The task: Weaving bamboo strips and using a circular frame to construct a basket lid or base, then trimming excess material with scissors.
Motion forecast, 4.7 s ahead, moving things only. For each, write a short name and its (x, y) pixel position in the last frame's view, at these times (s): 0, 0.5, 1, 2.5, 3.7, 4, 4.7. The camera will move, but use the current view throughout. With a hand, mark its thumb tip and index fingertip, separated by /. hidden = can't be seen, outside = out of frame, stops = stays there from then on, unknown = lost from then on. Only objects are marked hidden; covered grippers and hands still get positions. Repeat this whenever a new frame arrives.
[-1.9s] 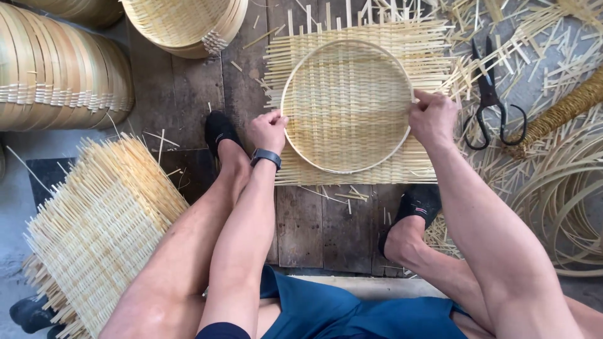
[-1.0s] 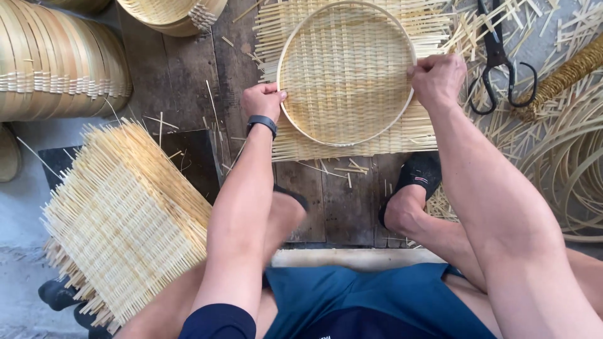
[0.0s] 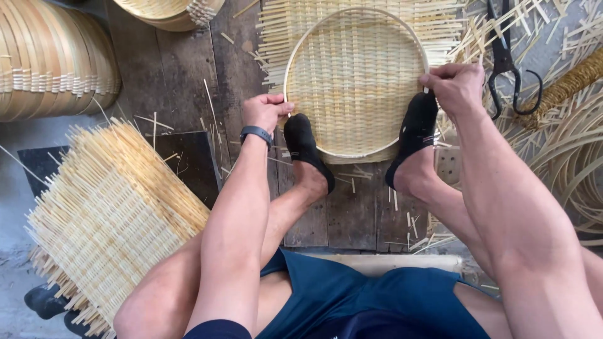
thin bamboo hoop: (356, 83) (362, 61) (367, 54) (372, 52) (366, 55) (368, 62) (365, 70)
woven bamboo mat: (358, 79) (358, 79) (364, 68) (364, 77) (355, 79) (355, 83) (356, 84)
left hand: (290, 104)/(285, 98) (316, 47)/(299, 25) outside/(337, 3) outside/(341, 16) (295, 39)/(289, 46) (295, 39)/(292, 58) (285, 49)/(291, 78)
right hand: (423, 79)/(429, 74) (342, 147)/(350, 74) (337, 140)/(339, 94) outside (303, 27)/(332, 35) (301, 22)/(342, 31) (297, 36)/(319, 40)

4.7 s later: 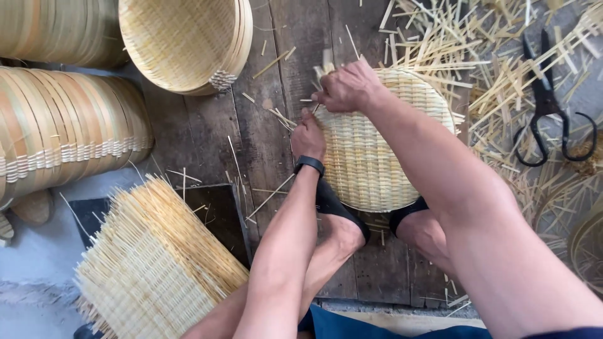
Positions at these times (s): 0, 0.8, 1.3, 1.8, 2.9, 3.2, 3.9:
thin bamboo hoop: (384, 140) (356, 128) (408, 127) (431, 136) stops
woven bamboo mat: (377, 145) (357, 128) (413, 111) (431, 141) stops
round wooden mold with two handles: hidden hidden hidden (382, 142) (376, 129) (377, 129) (381, 135)
large black scissors: (546, 102) (546, 102) (546, 102) (546, 102) (566, 124) (480, 149) (448, 107)
left hand: (304, 108)/(313, 128) (289, 125)/(284, 125) (267, 123)/(282, 112) (314, 117)/(288, 117) (405, 136)/(358, 91) (405, 136)/(358, 93) (402, 145)/(361, 99)
right hand: (316, 99)/(338, 98) (435, 144)/(437, 139) (520, 103)/(488, 104) (480, 141)/(490, 131) (519, 156)/(514, 173) (472, 166)/(504, 158) (455, 131)/(487, 110)

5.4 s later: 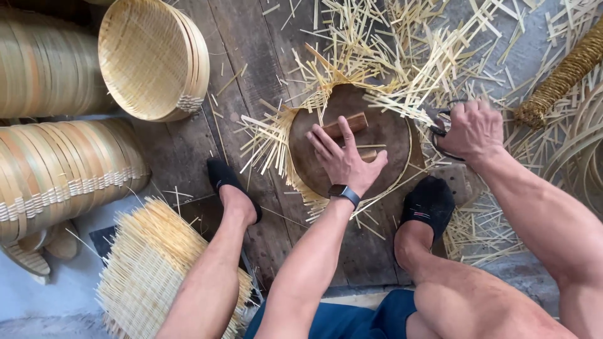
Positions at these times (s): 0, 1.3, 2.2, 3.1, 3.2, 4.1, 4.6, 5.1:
thin bamboo hoop: (351, 144) (344, 146) (346, 149) (347, 151) (343, 155) (345, 148) stops
large black scissors: (424, 113) (419, 102) (424, 101) (583, 7) (531, 30) (429, 108) (425, 104) (435, 101)
left hand: (383, 152)/(339, 114) (384, 143)/(323, 119) (369, 182)/(356, 123) (371, 168)/(360, 132) (367, 170)/(362, 136) (366, 166)/(369, 125) (367, 172)/(357, 140) (368, 174)/(369, 152)
right hand: (439, 135)/(465, 114) (435, 120)/(467, 107) (472, 107)/(463, 96) (509, 50)/(530, 48) (507, 50)/(536, 57) (443, 126)/(468, 109) (438, 118)/(465, 102) (456, 107)/(478, 110)

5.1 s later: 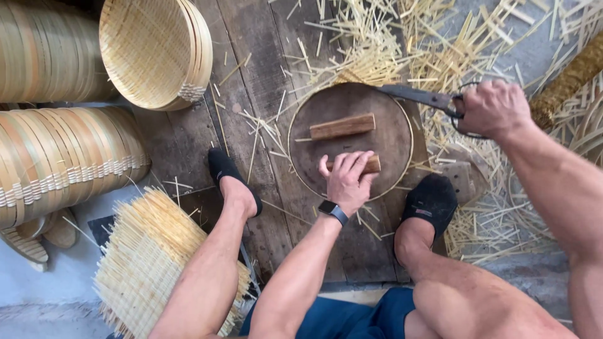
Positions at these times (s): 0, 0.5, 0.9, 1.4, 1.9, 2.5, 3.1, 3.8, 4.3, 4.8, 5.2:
thin bamboo hoop: (351, 142) (354, 145) (354, 144) (353, 141) (351, 146) (349, 145) (353, 147) (354, 146) (358, 152) stops
round wooden mold with two handles: (351, 142) (354, 145) (354, 144) (353, 141) (351, 146) (349, 145) (353, 147) (354, 148) (358, 153) (358, 154) (353, 154)
large black scissors: (438, 101) (419, 97) (425, 108) (405, 92) (402, 90) (404, 91) (405, 94) (510, 68) (514, 71) stops
left hand: (369, 172)/(371, 151) (383, 187)/(372, 162) (386, 182)/(373, 161) (373, 117)/(313, 136) (380, 129)/(320, 126) (380, 147)/(328, 119) (381, 164)/(346, 116) (358, 97)/(352, 78) (390, 101)/(382, 97) (388, 101)/(381, 95) (301, 134)/(299, 135)
right hand: (459, 106)/(481, 111) (443, 108)/(461, 96) (445, 120)/(468, 114) (428, 105)/(450, 79) (424, 97)/(448, 84) (431, 96)/(451, 95) (428, 111)/(449, 80) (508, 110)/(561, 83) (415, 137)/(421, 135) (415, 136)/(424, 137) (402, 156)/(426, 154)

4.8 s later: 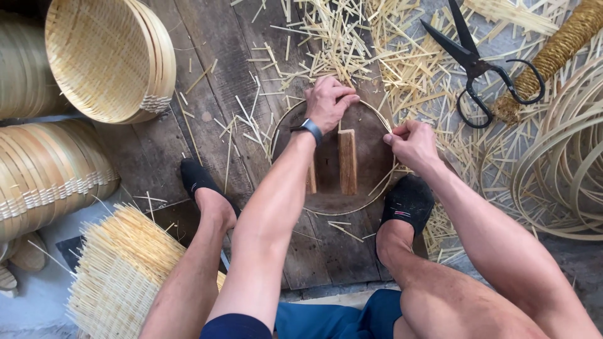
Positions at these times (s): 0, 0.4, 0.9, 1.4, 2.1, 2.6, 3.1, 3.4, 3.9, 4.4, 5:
thin bamboo hoop: (333, 155) (326, 158) (328, 160) (333, 149) (328, 131) (298, 163) (319, 149) (330, 143) (343, 87) (328, 159) (330, 150)
woven bamboo mat: hidden hidden hidden hidden hidden hidden hidden (322, 146) (342, 100) (327, 160) (328, 153)
round wooden mold with two handles: (333, 157) (328, 157) (333, 154) (336, 140) (330, 121) (328, 124) (337, 120) (353, 135) hidden hidden hidden
left hand: (359, 103)/(352, 97) (275, 139)/(273, 139) (277, 166)/(274, 174) (296, 177)/(305, 181) (314, 176)/(315, 173) (281, 173)/(253, 137) (293, 116)/(285, 96) (334, 155)/(321, 109) (325, 52)/(290, 40) (304, 88)/(291, 112) (334, 121)/(312, 83)
right hand: (388, 137)/(397, 137) (376, 157)/(399, 154) (380, 161)/(405, 164) (391, 157)/(397, 156) (379, 157)/(376, 153) (329, 134)/(331, 114) (318, 139)/(318, 115) (349, 149)/(341, 120) (405, 71)/(402, 75) (345, 103)/(362, 93) (342, 125)/(362, 86)

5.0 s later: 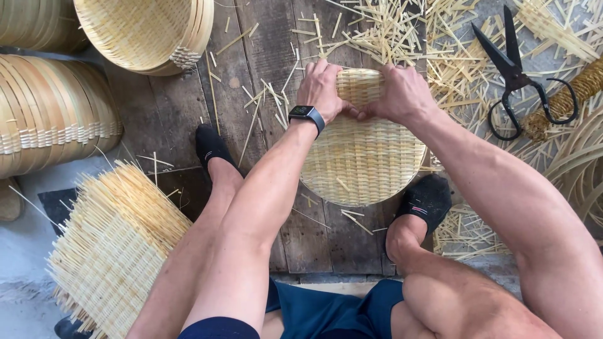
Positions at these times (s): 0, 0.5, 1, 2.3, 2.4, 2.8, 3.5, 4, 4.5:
thin bamboo hoop: (359, 137) (359, 142) (343, 143) (325, 176) (324, 175) (311, 161) (311, 161) (313, 136) (186, 28)
woven bamboo mat: (359, 139) (360, 143) hidden hidden (377, 174) (308, 163) (308, 163) (312, 138) (186, 34)
round wooden mold with two handles: hidden hidden (340, 117) (331, 167) (323, 169) (459, 136) (514, 142) (492, 144) (485, 139)
left hand: (354, 113)/(338, 70) (288, 112)/(288, 130) (246, 74)/(288, 66) (262, 158)/(279, 157) (260, 159)/(279, 155) (238, 145)/(249, 144) (368, 186)/(352, 151) (336, 194)/(346, 178) (212, 94)/(223, 84)
right hand: (363, 117)/(388, 81) (400, 129)/(409, 131) (398, 174)/(397, 157) (306, 195)/(319, 171) (305, 197)/(320, 174) (453, 152)/(469, 117) (517, 152)/(525, 118) (497, 150)/(509, 123) (488, 142)/(502, 121)

